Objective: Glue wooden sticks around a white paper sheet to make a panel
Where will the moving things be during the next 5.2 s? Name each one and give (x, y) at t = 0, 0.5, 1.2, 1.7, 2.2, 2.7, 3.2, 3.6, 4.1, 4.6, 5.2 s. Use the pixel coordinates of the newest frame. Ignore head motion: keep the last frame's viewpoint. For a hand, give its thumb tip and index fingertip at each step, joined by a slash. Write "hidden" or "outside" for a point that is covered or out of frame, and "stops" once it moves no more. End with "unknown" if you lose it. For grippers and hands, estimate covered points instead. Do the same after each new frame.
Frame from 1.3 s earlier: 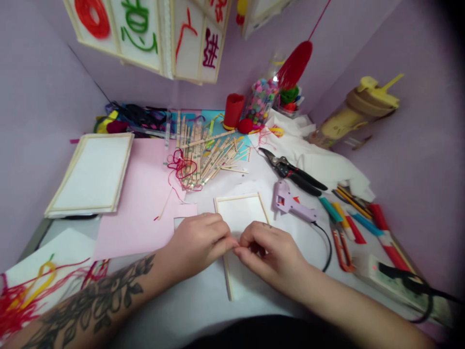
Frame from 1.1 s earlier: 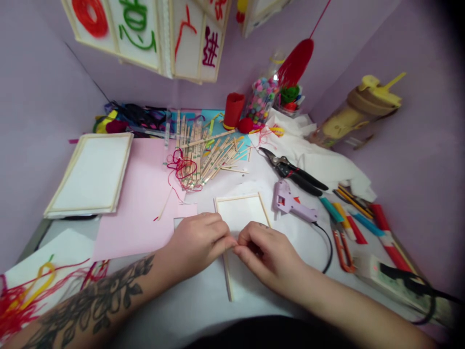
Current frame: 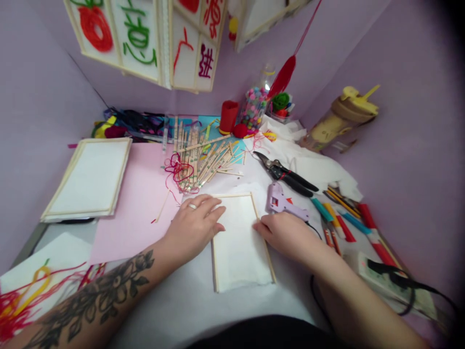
short wooden stick: hidden hidden hidden hidden hidden hidden (222, 150) (229, 193) (230, 194) (232, 197) (250, 233)
thin wooden stick offcut: (163, 206) (163, 206) (159, 179) hidden hidden hidden hidden hidden hidden hidden hidden
left hand: (222, 224)/(224, 212) (228, 228)/(230, 202) (164, 180)/(158, 184) (159, 188)/(155, 194) (166, 193)/(162, 183) (206, 159)/(207, 155) (223, 153)/(217, 160) (219, 193)/(213, 197) (220, 194)/(214, 196) (221, 196)/(216, 199) (234, 238)/(235, 238)
right hand: (257, 223)/(264, 235) (254, 222)/(259, 230) (256, 218)/(262, 229) (255, 219)/(260, 230) (256, 219)/(262, 229) (255, 220)/(260, 226) (260, 215)/(263, 221) (262, 210)/(263, 215) (258, 217)/(259, 220) (255, 219)/(258, 222) (280, 204)/(274, 203)

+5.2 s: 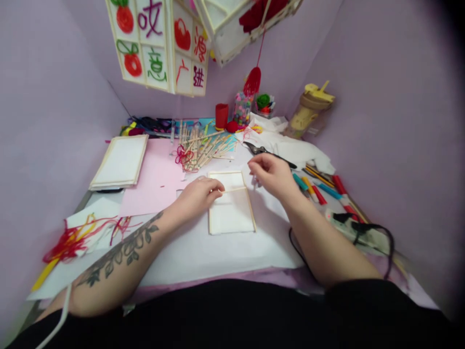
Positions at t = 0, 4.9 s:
right hand: (251, 165)/(249, 167) (303, 234)/(287, 228)

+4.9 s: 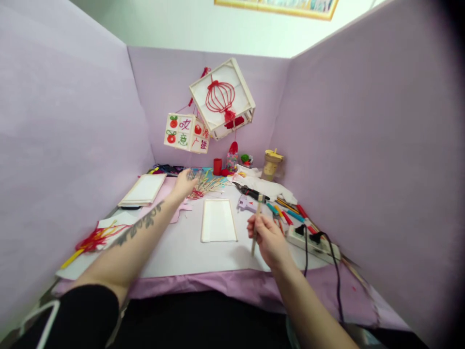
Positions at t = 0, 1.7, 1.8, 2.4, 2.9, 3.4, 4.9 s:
long thin wooden stick: (256, 225) hidden (269, 230) (215, 235) stops

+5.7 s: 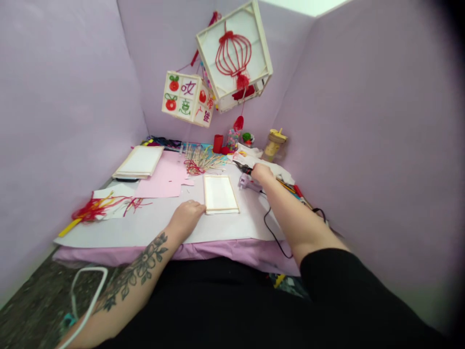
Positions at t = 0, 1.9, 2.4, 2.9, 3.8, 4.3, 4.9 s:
black and red pruning shears: (248, 170) (248, 170) (246, 168) (265, 148) (226, 235) stops

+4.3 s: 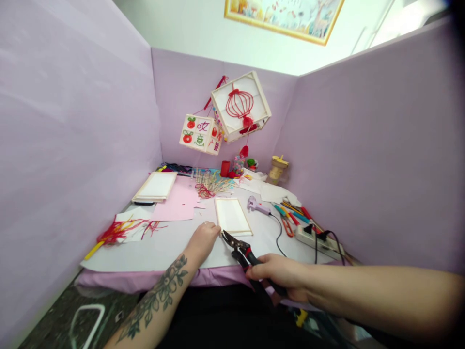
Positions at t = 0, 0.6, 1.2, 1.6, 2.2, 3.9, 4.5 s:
black and red pruning shears: (246, 256) (248, 257) (248, 256) (246, 253) (237, 238) (253, 183) (254, 187)
left hand: (220, 232)/(220, 235) (222, 233)/(222, 234) (222, 233)/(222, 234) (221, 230)/(222, 230) (208, 223)/(207, 227) (212, 190)/(211, 194) (215, 188)/(213, 190)
right hand: (248, 278)/(249, 271) (248, 275)/(250, 274) (245, 271)/(250, 271) (243, 270)/(248, 272) (235, 250)/(241, 255) (252, 187)/(258, 189) (237, 215)/(238, 210)

